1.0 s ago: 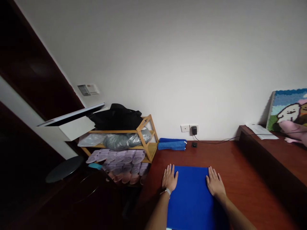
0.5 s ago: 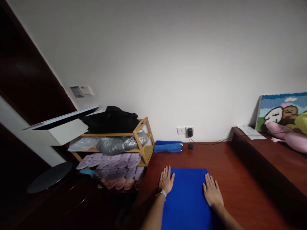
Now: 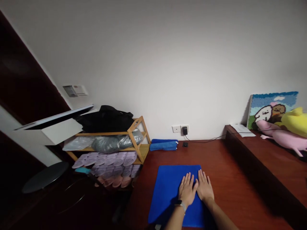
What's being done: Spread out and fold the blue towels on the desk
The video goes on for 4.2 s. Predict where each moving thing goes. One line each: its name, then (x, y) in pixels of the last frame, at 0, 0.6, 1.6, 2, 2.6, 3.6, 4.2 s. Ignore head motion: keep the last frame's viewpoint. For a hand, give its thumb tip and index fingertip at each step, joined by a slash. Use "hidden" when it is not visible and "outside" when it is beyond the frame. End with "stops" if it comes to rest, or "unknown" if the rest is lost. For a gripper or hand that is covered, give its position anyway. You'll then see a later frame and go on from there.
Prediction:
left hand: (195, 185)/(193, 175) (164, 186)/(160, 177) (191, 200)/(187, 187) (162, 203)/(156, 192) (174, 203)/(169, 189) (159, 219)/(153, 203) (198, 201)/(195, 186)
right hand: (197, 181)/(199, 172) (197, 181)/(200, 172) (200, 196)/(200, 185) (201, 197)/(203, 185) (203, 215)/(203, 199) (202, 203)/(203, 190) (201, 198)/(201, 186)

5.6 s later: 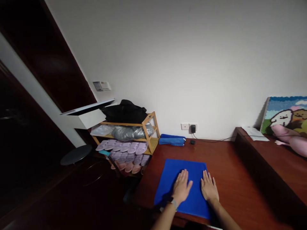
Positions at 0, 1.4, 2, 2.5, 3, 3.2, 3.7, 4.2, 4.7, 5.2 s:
dark blue square-folded towel: (185, 184) (185, 184) (185, 184) (185, 184) (185, 184) (185, 184) (185, 183) (215, 187) (215, 188) (217, 172)
left hand: (190, 182)/(187, 172) (170, 178)/(165, 170) (202, 174)/(201, 164) (161, 173)/(159, 166) (155, 176)/(155, 170) stops
right hand: (202, 181)/(203, 172) (201, 172)/(204, 165) (202, 173)/(202, 166) (201, 172)/(203, 165) (200, 174)/(202, 167) (188, 192)/(190, 183) (186, 202)/(191, 190) (222, 211)/(223, 195) (200, 197)/(202, 183) (203, 178)/(205, 168)

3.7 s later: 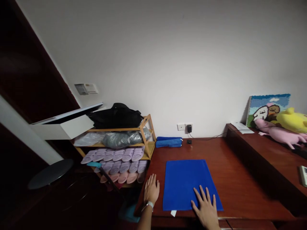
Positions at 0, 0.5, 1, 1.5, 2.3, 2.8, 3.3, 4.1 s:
dark blue square-folded towel: (189, 182) (218, 181) (218, 181) (218, 166) (216, 148) stops
light blue towel: (168, 143) (168, 143) (168, 143) (168, 143) (168, 143) (168, 143) (168, 143) (176, 182)
dark blue loosely folded towel: (169, 138) (169, 138) (169, 138) (169, 138) (169, 138) (169, 138) (169, 138) (187, 173)
left hand: (156, 181)/(155, 174) (156, 181)/(155, 174) (156, 181)/(155, 174) (156, 181)/(156, 175) (156, 183)/(156, 176) (156, 183)/(155, 176) (155, 185)/(155, 177) (164, 186)/(167, 177)
right hand: (192, 201)/(195, 188) (226, 201)/(224, 187) (205, 193)/(205, 179) (205, 174)/(205, 165) (207, 153)/(207, 148) (180, 154)/(178, 152) (177, 154)/(176, 150) (184, 207)/(180, 204)

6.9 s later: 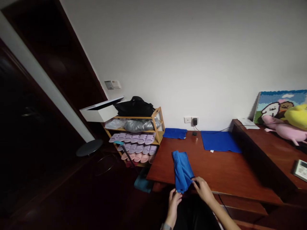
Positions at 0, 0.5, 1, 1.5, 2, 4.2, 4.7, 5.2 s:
light blue towel: (183, 171) (185, 172) (214, 181) (205, 150) (202, 167) (197, 168) stops
right hand: (193, 181)/(191, 181) (211, 155)/(209, 154) (306, 167)/(298, 153) (275, 140)/(271, 139) (254, 189)/(253, 188) (237, 203)/(234, 201) (242, 202)/(237, 200) (230, 178)/(228, 175)

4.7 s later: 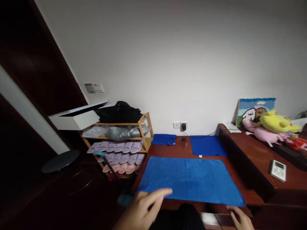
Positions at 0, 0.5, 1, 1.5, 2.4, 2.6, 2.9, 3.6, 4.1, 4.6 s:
left hand: (153, 191)/(153, 190) (146, 188)/(149, 183) (147, 173)/(149, 171) (154, 163)/(154, 158) (154, 163)/(154, 157) (154, 163)/(154, 157) (154, 163)/(153, 158) (156, 178)/(155, 170) stops
right hand: (228, 210)/(224, 207) (217, 184)/(215, 182) (210, 167)/(210, 163) (210, 167)/(211, 161) (199, 166)/(199, 160) (214, 166)/(215, 160) (211, 164)/(212, 159) (204, 175)/(206, 168) (200, 181)/(201, 172) (203, 186)/(204, 177)

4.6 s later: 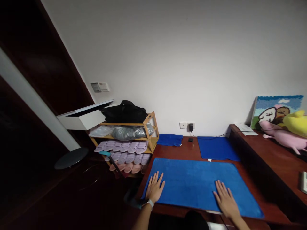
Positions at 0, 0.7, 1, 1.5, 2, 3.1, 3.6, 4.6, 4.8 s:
light blue towel: (197, 183) (197, 183) (197, 183) (197, 183) (197, 183) (196, 181) (178, 184) (164, 186) (164, 187)
left hand: (163, 182)/(163, 173) (163, 182)/(163, 173) (163, 182)/(163, 173) (163, 181)/(163, 172) (165, 178)/(165, 171) (247, 206)/(248, 205) (188, 189)/(187, 190) (141, 203)/(143, 201) (141, 206)/(143, 199)
right hand: (215, 194)/(216, 183) (188, 169)/(190, 162) (196, 168)/(198, 161) (234, 172)/(233, 165) (233, 170)/(231, 164) (236, 166)/(232, 165) (191, 150)/(187, 149) (156, 163)/(154, 161) (156, 162)/(155, 163)

